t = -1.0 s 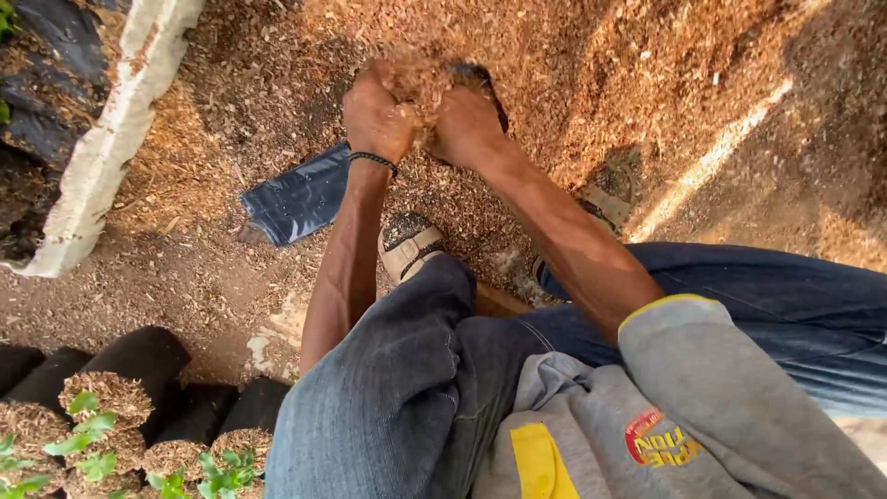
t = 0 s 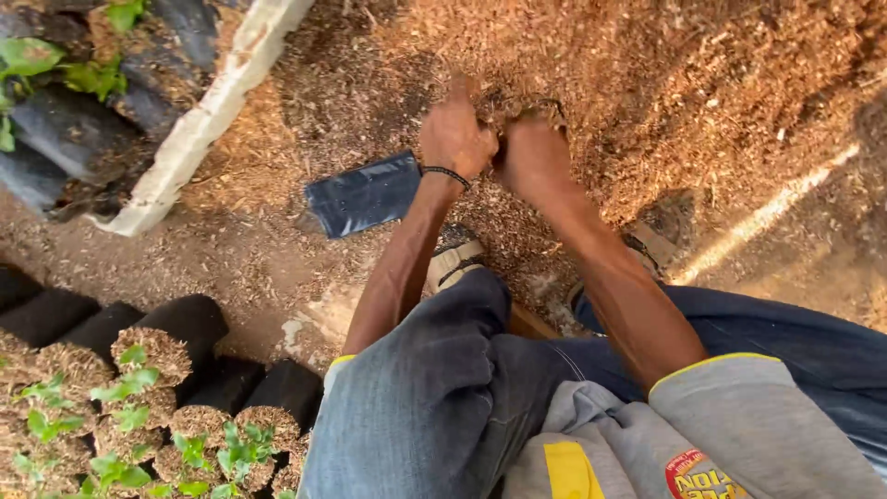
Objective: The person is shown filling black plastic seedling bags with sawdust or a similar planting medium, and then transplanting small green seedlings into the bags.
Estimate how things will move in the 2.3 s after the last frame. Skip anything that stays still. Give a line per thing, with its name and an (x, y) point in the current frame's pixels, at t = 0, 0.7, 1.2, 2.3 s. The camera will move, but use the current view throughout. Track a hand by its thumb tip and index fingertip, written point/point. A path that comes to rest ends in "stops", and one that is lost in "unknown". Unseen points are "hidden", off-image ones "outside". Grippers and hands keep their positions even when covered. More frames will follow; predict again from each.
open black plastic seedling bag: (524, 125) (514, 141) (521, 118) (491, 138)
green seedling in black bag: (69, 128) (69, 128) (69, 128) (95, 127)
handful of sawdust: hidden (549, 120) (511, 136) (500, 140)
left hand: (475, 128)/(467, 87) (499, 103)/(495, 79) (487, 125)/(473, 107) (212, 126)/(135, 145)
right hand: (517, 143)/(510, 133) (546, 144)/(546, 109) (523, 147)/(518, 142) (491, 76)/(499, 35)

